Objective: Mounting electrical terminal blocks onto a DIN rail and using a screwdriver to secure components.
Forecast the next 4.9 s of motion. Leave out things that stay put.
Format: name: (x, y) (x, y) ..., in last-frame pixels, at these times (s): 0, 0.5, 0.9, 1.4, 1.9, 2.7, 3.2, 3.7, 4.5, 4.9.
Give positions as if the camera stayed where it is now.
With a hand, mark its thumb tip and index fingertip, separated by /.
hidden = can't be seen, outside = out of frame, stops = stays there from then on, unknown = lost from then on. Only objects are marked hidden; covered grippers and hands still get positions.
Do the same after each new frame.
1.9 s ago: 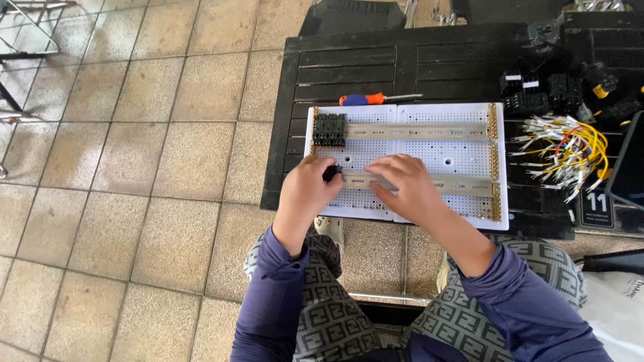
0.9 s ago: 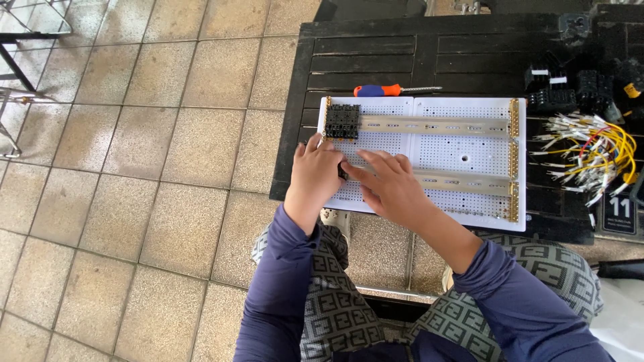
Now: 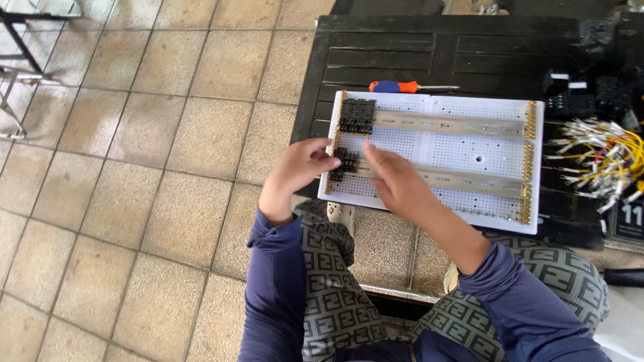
black terminal block with white label: (578, 85) (578, 85) (578, 85) (578, 85) (578, 85) (578, 85) (584, 84) (584, 68) (372, 160) (363, 166)
left hand: (338, 159)/(332, 141) (355, 166)/(355, 144) (352, 176)/(350, 156) (350, 170)/(355, 154) (330, 148)/(332, 147) (342, 147)/(334, 135) (344, 145)/(334, 135) (339, 143)/(329, 134) (334, 147)/(328, 138) (332, 145)/(329, 137)
right hand: (373, 178)/(364, 148) (374, 176)/(368, 159) (369, 174)/(358, 161) (374, 176)/(354, 167) (366, 179)/(365, 168) (612, 113)/(627, 88) (564, 89)/(580, 81) (586, 66)/(605, 56) (368, 174)/(372, 146) (360, 178)/(362, 155)

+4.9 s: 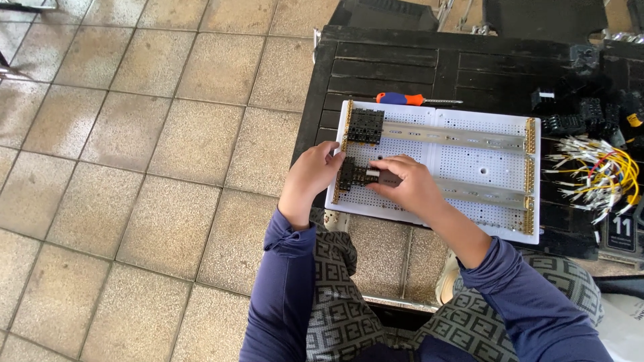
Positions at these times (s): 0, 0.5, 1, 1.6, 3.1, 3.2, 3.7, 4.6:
black terminal block with white label: (544, 100) (544, 100) (544, 100) (524, 97) (386, 182) stops
black relay socket: (563, 124) (563, 124) (563, 124) (563, 124) (563, 124) (563, 124) (571, 114) (587, 96)
left hand: (342, 154)/(337, 146) (344, 154)/(336, 145) (348, 150)/(335, 144) (350, 150)/(336, 142) (347, 154)/(333, 145) (348, 153)/(333, 144) (355, 150)/(337, 144) (347, 126)/(338, 119)
right hand: (369, 189)/(371, 165) (368, 194)/(372, 159) (561, 105)/(570, 80) (507, 101)/(527, 73) (392, 194)/(382, 150) (391, 195)/(380, 155) (382, 204)/(395, 138) (567, 114)/(596, 96)

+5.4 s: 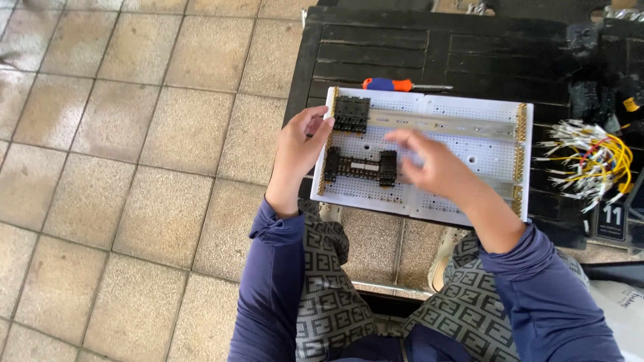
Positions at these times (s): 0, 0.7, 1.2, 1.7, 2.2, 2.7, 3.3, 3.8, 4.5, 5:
black relay socket: (580, 99) (580, 99) (580, 99) (580, 99) (580, 99) hidden hidden hidden (581, 100) (519, 111)
left hand: (330, 118)/(324, 108) (342, 155)/(328, 130) (345, 156)/(331, 131) (331, 187)/(331, 145) (327, 185)/(333, 148) (328, 186)/(333, 149) (327, 187)/(335, 151) (331, 180)/(338, 147) (347, 127)/(337, 110) (342, 129)/(334, 115)
right hand: (408, 166)/(386, 143) (381, 133)/(365, 108) (385, 132)/(367, 110) (373, 194)/(393, 146) (376, 173)/(391, 136) (380, 121)/(376, 108) (365, 129)/(366, 106) (363, 130)/(372, 100) (562, 113)/(592, 92) (514, 117)/(553, 86)

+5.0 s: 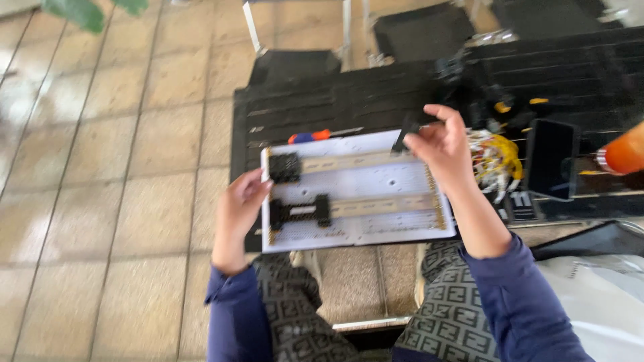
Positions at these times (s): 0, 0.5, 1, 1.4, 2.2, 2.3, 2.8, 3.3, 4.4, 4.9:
black relay socket: (406, 135) (335, 194) (333, 206) stops
black relay socket: hidden (466, 118) (466, 118) (466, 118) (469, 106) (469, 105) (470, 99) (349, 201) hidden (349, 209)
left hand: (269, 183)/(262, 172) (274, 190)/(264, 173) (272, 189)/(265, 173) (273, 188)/(264, 173) (261, 177)/(254, 168) (261, 178)/(255, 169) (270, 170)/(263, 161) (260, 175)/(256, 168) (266, 176)/(263, 167) (271, 175)/(264, 168)
right hand: (405, 140)/(426, 110) (330, 203)/(332, 188) (330, 205)/(332, 193) (318, 153)/(309, 136) (369, 146)/(374, 117) (443, 118)/(452, 110) (462, 108)/(477, 98) (352, 198)/(348, 186) (294, 192)/(297, 157) (512, 119)/(543, 106)

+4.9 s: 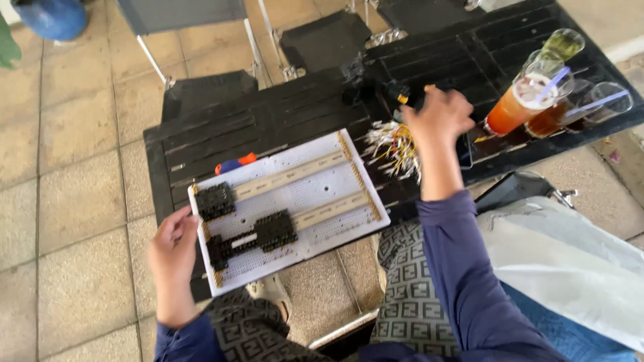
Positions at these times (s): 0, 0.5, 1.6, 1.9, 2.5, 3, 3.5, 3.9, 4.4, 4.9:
black smartphone: (462, 147) (432, 112) (390, 49) (399, 76) stops
black terminal block with white label: hidden hidden hidden hidden (459, 118) (327, 172) (306, 202) (305, 196) (301, 210) (298, 206)
left hand: (195, 217)/(187, 210) (201, 213)/(198, 205) (204, 209)/(195, 200) (204, 208)/(195, 199) (205, 212)/(191, 201) (247, 214)/(235, 197) (314, 208)/(306, 187) (313, 212)/(290, 184) (300, 223)/(292, 207) (292, 225)/(277, 197)
right hand: (408, 109)/(428, 93) (420, 128)/(447, 91) (383, 61)/(400, 20) (386, 68)/(418, 31) (457, 127)/(463, 107) (336, 175)/(334, 160) (317, 197)/(307, 193) (317, 202)/(316, 186) (307, 223)/(300, 195) (311, 205)/(297, 193)

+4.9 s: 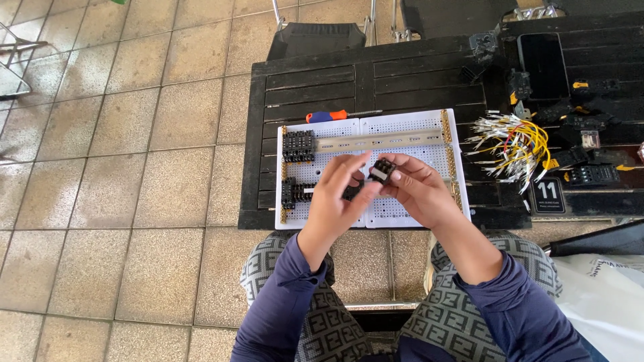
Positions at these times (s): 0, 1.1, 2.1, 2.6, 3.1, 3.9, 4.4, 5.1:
black terminal block with white label: (380, 171) (321, 144) (320, 145) (319, 146) (325, 141) (317, 144) stops
black relay socket with yellow clip: (593, 175) (593, 175) (593, 175) (593, 175) (593, 175) (593, 175) (613, 155) (638, 141)
left hand: (375, 186)/(369, 153) (318, 147)/(324, 135) (320, 155)/(321, 139) (287, 138)/(271, 128) (303, 149)/(288, 126) (328, 142)/(290, 116) (326, 143)/(287, 114) (299, 135)/(275, 117)
right hand: (395, 174)/(384, 158) (371, 187)/(367, 168) (368, 185)/(368, 164) (325, 149)/(327, 130) (330, 152)/(322, 137) (616, 183)/(628, 162) (600, 155)/(638, 139) (617, 137)/outside

